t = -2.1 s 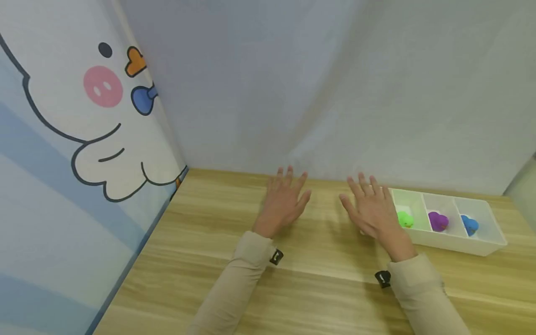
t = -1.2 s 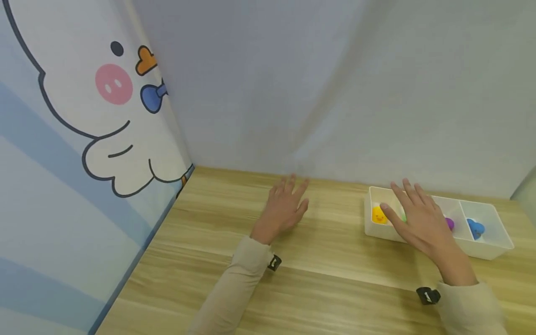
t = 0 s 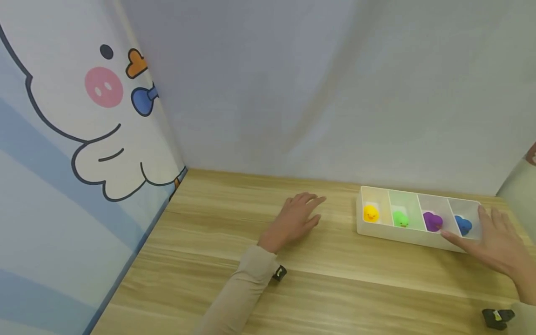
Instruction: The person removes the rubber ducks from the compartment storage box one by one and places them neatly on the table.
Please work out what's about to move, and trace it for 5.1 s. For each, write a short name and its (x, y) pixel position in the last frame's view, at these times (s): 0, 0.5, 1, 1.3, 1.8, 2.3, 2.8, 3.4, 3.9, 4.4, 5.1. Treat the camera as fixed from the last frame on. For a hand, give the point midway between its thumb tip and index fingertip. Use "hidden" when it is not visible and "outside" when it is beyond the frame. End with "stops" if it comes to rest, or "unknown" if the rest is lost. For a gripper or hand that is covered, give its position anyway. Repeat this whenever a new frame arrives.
white four-compartment storage box: (422, 220) (422, 219) (415, 219) (410, 219) (402, 218) (400, 216) (400, 216) (400, 217) (400, 221) (400, 221) (400, 215)
yellow rubber duck: (371, 214) (371, 214) (371, 214) (371, 214) (371, 214) (355, 210) (354, 211) (351, 208) (346, 201) (332, 193) (312, 199)
left hand: (316, 204) (326, 202) (341, 200) (345, 200) (346, 203) (344, 205) (346, 208) (346, 204) (345, 200) (331, 193) (310, 197)
right hand: (448, 214) (446, 221) (438, 220) (437, 217) (431, 214) (432, 214) (432, 212) (432, 214) (434, 218) (438, 218) (434, 213)

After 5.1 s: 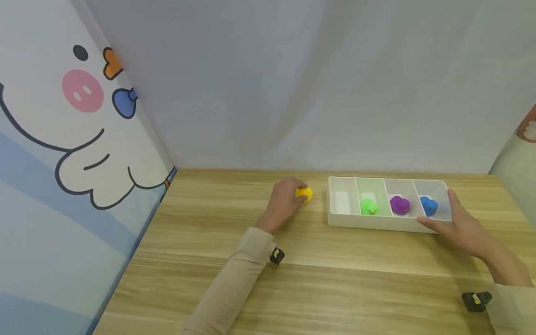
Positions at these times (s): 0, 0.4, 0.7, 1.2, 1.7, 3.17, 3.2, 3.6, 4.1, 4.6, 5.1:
left hand: (302, 191) (300, 193) (301, 194) (301, 194) (302, 190) (333, 182) (334, 182) (344, 186) (357, 192) (363, 196) (363, 203)

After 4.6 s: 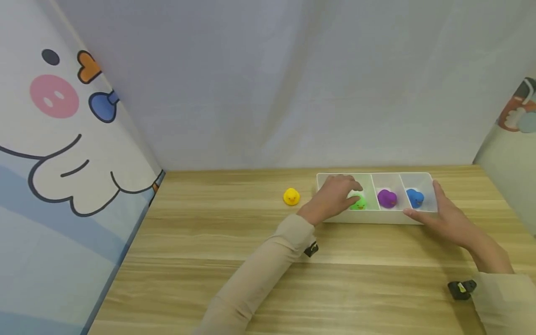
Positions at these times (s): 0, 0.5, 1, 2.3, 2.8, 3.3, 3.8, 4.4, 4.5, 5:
green rubber duck: (358, 202) (358, 202) (359, 201) (358, 191) (342, 186) (322, 182) (305, 181) (286, 182) (284, 183) (277, 189)
left hand: (352, 193) (353, 201) (351, 203) (351, 188) (335, 185) (316, 182) (299, 181) (282, 182) (280, 182) (272, 186)

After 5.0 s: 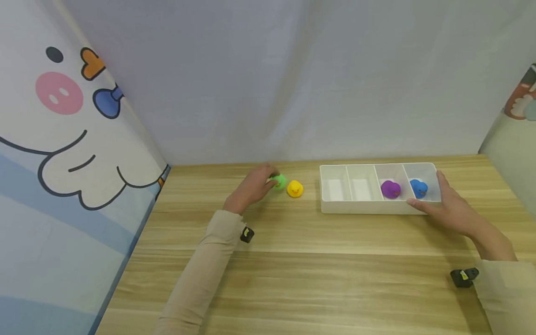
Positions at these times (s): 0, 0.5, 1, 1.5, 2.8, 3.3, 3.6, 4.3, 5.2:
white four-compartment storage box: (380, 189) (380, 189) (381, 189) (381, 189) (368, 189) stops
left hand: (275, 179) (272, 184) (272, 185) (275, 181) (308, 174) (330, 178) (335, 180) (351, 184) (368, 185)
right hand: (408, 183) (407, 183) (414, 184) (414, 183) (396, 183) (397, 183) (396, 184) (399, 182) (400, 182)

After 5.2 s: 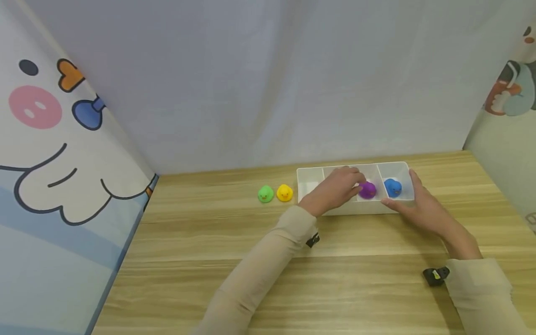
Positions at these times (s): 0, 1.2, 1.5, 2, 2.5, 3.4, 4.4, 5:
purple rubber duck: (367, 190) (368, 190) (368, 190) (368, 190) (366, 188) (364, 182) (343, 182) (333, 182)
left hand: (355, 186) (360, 186) (361, 187) (361, 187) (360, 185) (357, 179) (336, 180) (326, 180)

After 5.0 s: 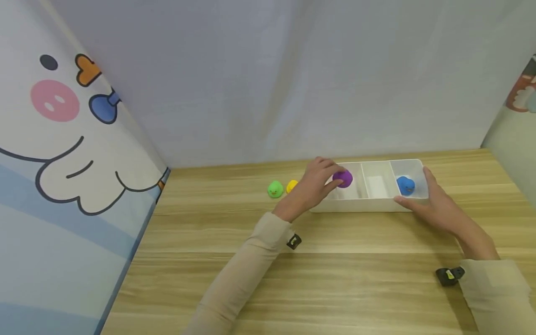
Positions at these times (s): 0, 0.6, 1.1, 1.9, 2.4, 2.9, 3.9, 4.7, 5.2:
purple rubber duck: (343, 179) (324, 175) (305, 173) (280, 177) (270, 179) (261, 181) (256, 190) stops
left hand: (336, 177) (318, 173) (299, 172) (275, 174) (266, 176) (257, 178) (252, 186) (252, 185) (256, 181)

